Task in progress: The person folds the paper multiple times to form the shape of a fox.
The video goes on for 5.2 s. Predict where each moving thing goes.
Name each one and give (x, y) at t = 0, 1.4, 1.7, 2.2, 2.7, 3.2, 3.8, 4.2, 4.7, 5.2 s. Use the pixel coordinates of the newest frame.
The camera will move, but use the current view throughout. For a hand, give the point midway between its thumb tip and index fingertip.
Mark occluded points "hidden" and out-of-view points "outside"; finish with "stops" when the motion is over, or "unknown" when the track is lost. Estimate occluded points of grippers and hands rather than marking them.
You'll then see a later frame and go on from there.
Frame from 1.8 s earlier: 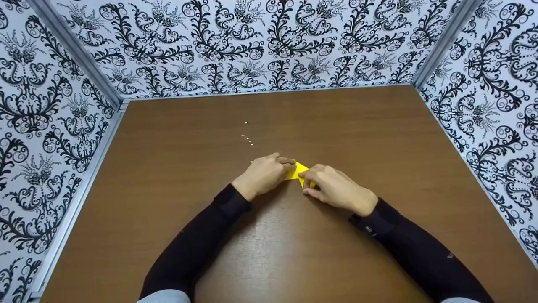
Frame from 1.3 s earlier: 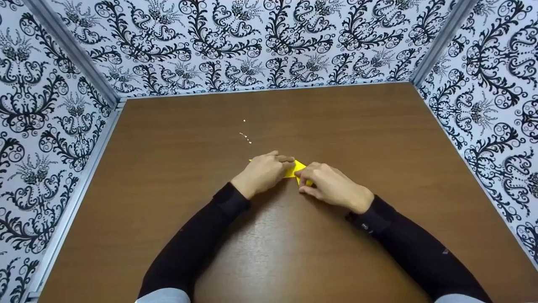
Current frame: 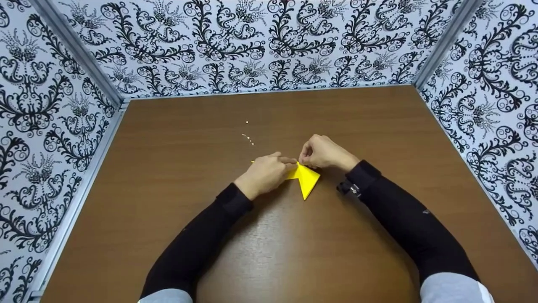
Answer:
right hand: (303, 165) (309, 168) (311, 170) (318, 174) (322, 179) (323, 179) (321, 167) (308, 171) (304, 173) (304, 173)

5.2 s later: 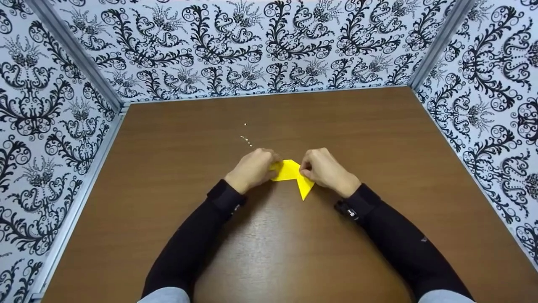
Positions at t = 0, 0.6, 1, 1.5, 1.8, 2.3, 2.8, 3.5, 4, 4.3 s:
left hand: (281, 171) (266, 169) (266, 170) (268, 170) (269, 163) (274, 168) (281, 177) (290, 184) (291, 189) (290, 189)

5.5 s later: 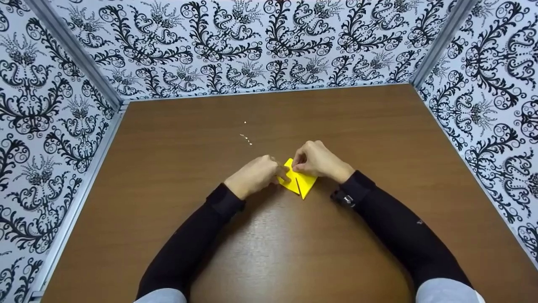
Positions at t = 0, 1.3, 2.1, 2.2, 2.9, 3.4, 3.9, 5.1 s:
left hand: (287, 184) (284, 167) (287, 167) (286, 166) (285, 172) (282, 175) (277, 183) (272, 188)

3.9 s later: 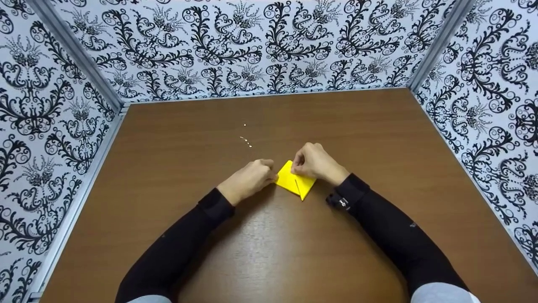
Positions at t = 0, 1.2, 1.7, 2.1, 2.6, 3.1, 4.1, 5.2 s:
left hand: (277, 185) (272, 189) (275, 186) (285, 187) (294, 198) stops
right hand: (294, 172) (294, 172) (294, 172) (295, 171) (296, 171) (296, 171) (292, 163) (295, 154)

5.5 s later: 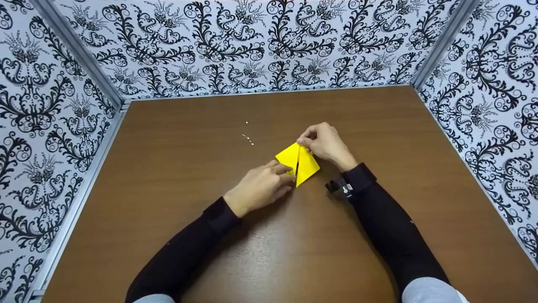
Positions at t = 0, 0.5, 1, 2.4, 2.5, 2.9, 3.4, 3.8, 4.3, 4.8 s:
yellow origami paper: (298, 163) (299, 149) (295, 134) (287, 156) stops
left hand: (294, 186) (286, 174) (278, 167) (261, 155) (261, 155) (263, 156) (280, 160) (285, 167) (285, 173) (287, 182)
right hand: (300, 144) (304, 131) (304, 124) (290, 175) (290, 175) (294, 168) (301, 158) (301, 161) (300, 165) (301, 165)

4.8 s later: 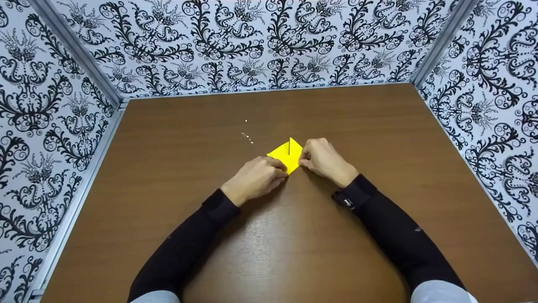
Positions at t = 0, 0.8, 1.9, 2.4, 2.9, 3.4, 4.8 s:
left hand: (287, 181) (288, 184) (285, 178) (271, 169) (265, 164) (278, 164) (287, 172)
right hand: (301, 163) (298, 164) (296, 167) (296, 167) (296, 167) (296, 167) (293, 173)

